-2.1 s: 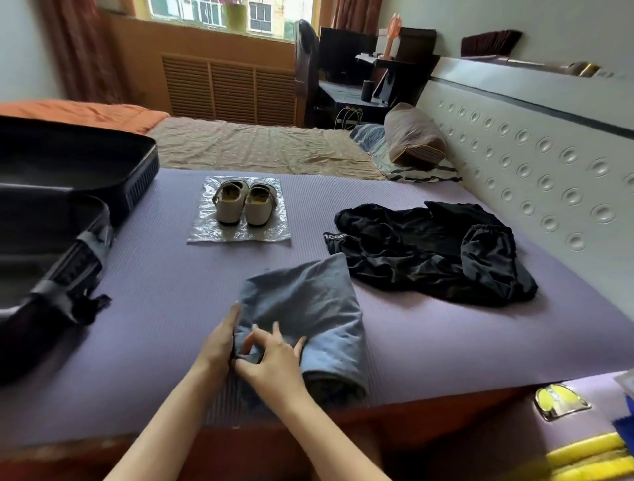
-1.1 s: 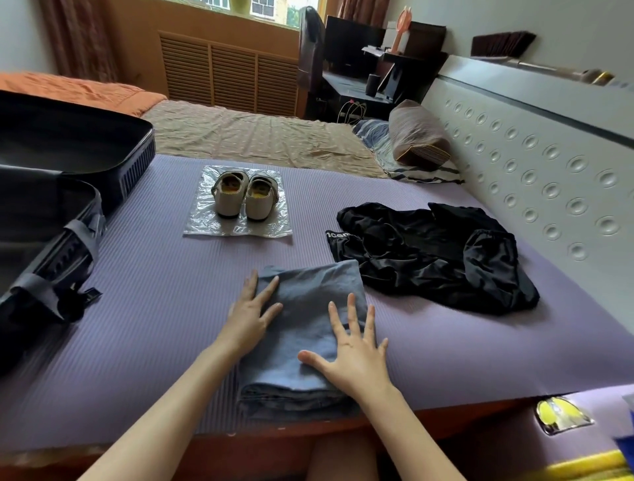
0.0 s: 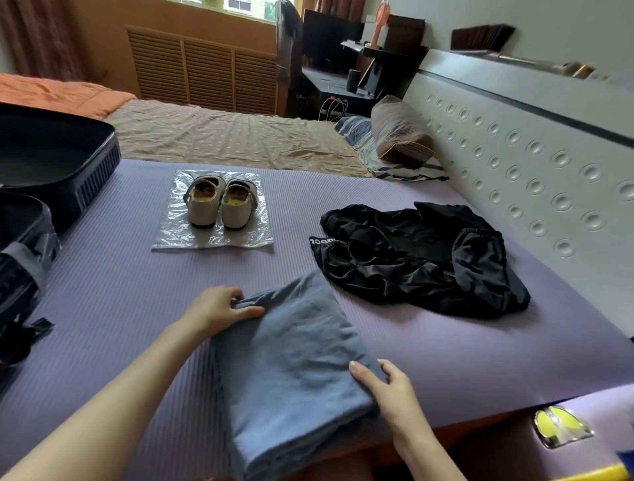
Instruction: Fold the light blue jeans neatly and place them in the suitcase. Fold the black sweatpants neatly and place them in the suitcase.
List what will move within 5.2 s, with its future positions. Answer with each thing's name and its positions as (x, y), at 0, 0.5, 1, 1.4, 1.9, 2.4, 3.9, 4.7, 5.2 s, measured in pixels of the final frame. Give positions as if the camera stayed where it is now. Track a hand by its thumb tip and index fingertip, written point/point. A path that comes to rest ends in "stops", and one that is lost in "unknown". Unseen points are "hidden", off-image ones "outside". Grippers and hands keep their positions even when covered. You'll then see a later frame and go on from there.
light blue jeans: (295, 369) (219, 356) (226, 360) (222, 364) (216, 378) (49, 314) outside outside outside
left hand: (264, 307)/(241, 309) (148, 318)/(122, 304) (168, 317)/(146, 304) (164, 337)/(146, 296) (154, 357)/(144, 314) outside outside (65, 215)/(79, 207) (231, 336)/(217, 332)
right hand: (347, 371)/(354, 375) (273, 290)/(308, 290) (281, 332)/(318, 320) (267, 362)/(289, 345) (250, 388)/(275, 354) (124, 311)/(159, 266) outside (171, 256)/(209, 226) (340, 281)/(355, 258)

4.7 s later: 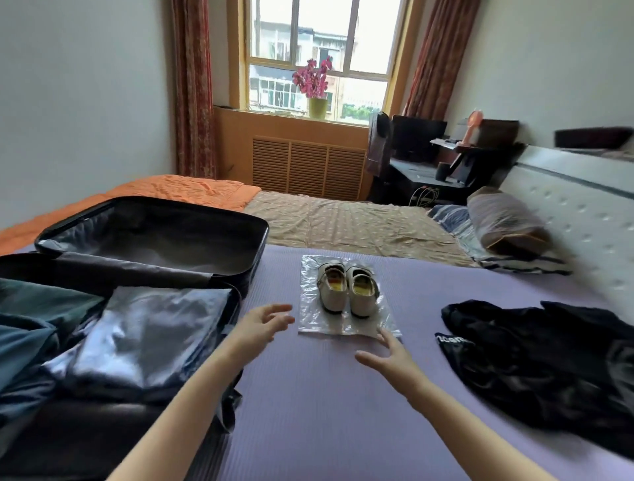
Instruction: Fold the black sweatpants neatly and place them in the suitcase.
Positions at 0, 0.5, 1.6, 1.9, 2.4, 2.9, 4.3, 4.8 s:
black sweatpants: (550, 365) (550, 365) (498, 409) (468, 412) (471, 412) (479, 422) (415, 404) (428, 406)
left hand: (290, 314)/(295, 306) (390, 442)/(362, 430) (389, 443)/(380, 419) (307, 452)/(308, 430) (331, 436)/(323, 413) (344, 463)/(328, 429) (289, 426)/(269, 409) (286, 442)/(271, 414)
right hand: (354, 355)/(374, 325) (495, 396)/(507, 370) outside outside/(430, 475) (391, 403)/(380, 379) (406, 434)/(396, 416) (294, 336)/(300, 314) (347, 394)/(339, 363)

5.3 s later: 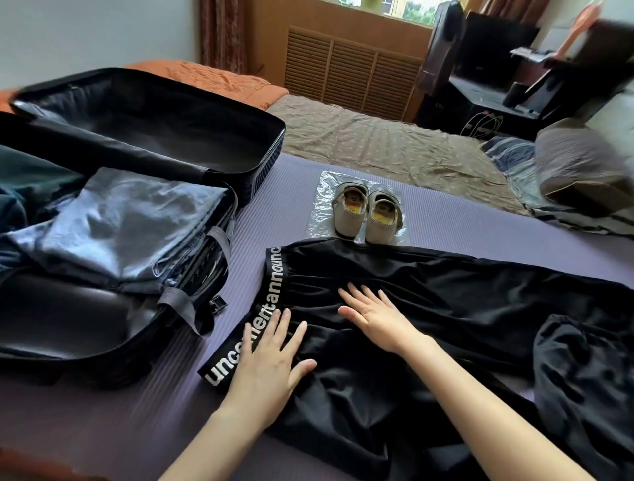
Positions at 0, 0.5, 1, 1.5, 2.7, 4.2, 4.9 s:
black sweatpants: (426, 357) (426, 357) (426, 357) (426, 357) (409, 339) (427, 351) (422, 352)
left hand: (308, 345)/(294, 345) (308, 334)/(294, 330) (295, 340)/(282, 336) (324, 426)/(324, 375) outside/(463, 437) outside/(518, 415) outside/(504, 414)
right hand: (340, 309)/(339, 285) (298, 277)/(298, 256) (319, 269)/(316, 253) outside/(446, 435) (570, 402)/(590, 401) outside outside

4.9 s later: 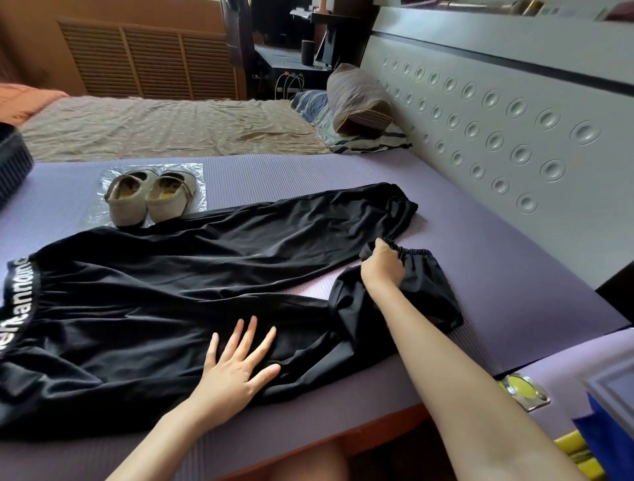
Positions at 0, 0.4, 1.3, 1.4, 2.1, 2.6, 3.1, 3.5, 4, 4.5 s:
black sweatpants: (223, 303) (225, 301) (237, 297) (240, 296) (241, 293) (241, 293) (232, 297) (230, 303) (243, 305) (243, 312)
left hand: (270, 372)/(270, 320) (283, 330)/(278, 293) (332, 278)/(329, 278) (324, 273)/(319, 269) (349, 298)/(338, 270) (282, 349)/(284, 329) (155, 403)/(147, 388) (110, 406)/(131, 390) (36, 463)/(46, 419) outside/(15, 407)
right hand: (380, 259)/(377, 246) (486, 310)/(514, 283) (472, 264)/(482, 262) (500, 255)/(511, 252) (437, 270)/(455, 262) (422, 266)/(435, 254) (309, 364)/(316, 354) (316, 340)/(322, 344) (229, 414)/(230, 386) (202, 397)/(223, 393)

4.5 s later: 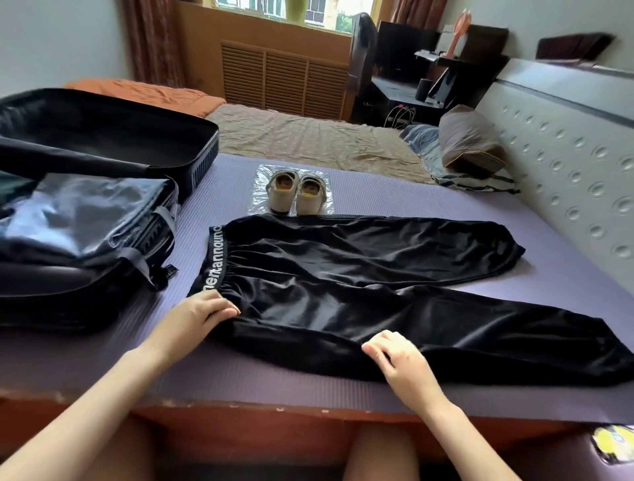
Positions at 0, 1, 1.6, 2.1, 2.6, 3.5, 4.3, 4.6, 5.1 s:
black sweatpants: (381, 296) (369, 298) (365, 294) (350, 302) (369, 302) (387, 291) (410, 287) (405, 288) (412, 289)
left hand: (239, 308)/(239, 312) (248, 302)/(253, 294) (273, 284)/(258, 262) (359, 302)/(353, 290) (411, 295)/(414, 282) (417, 273)/(415, 273) (483, 313)/(466, 293) (483, 317)/(467, 289) (484, 326)/(470, 298)
right hand: (365, 343)/(363, 350) (357, 313)/(361, 291) (352, 293)/(361, 274) (465, 307)/(468, 293) (495, 309)/(496, 304) (518, 287)/(517, 292) (625, 304)/outside (615, 311)/(631, 328) outside

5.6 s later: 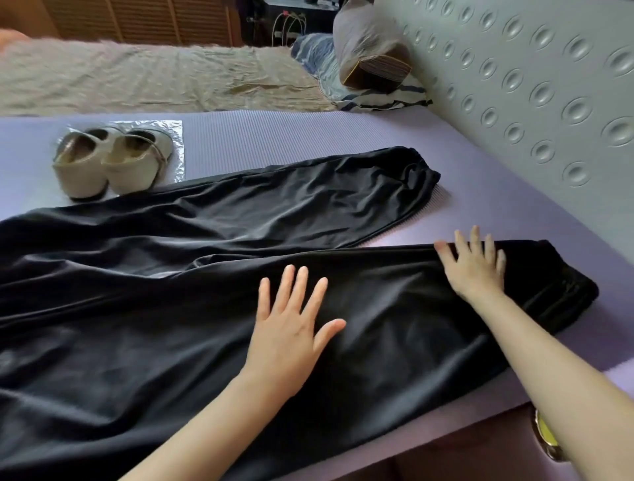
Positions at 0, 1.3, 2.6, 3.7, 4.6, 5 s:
black sweatpants: (253, 293) (201, 296) (103, 360) (190, 398) (227, 371) (217, 377)
left hand: (337, 314)/(317, 295) (56, 220)/(50, 201) outside outside outside outside
right hand: (441, 242)/(462, 229) (190, 204)/(192, 181) (193, 263)/(202, 257) (217, 446)/(229, 432) (242, 473)/(235, 475) (225, 479)/outside

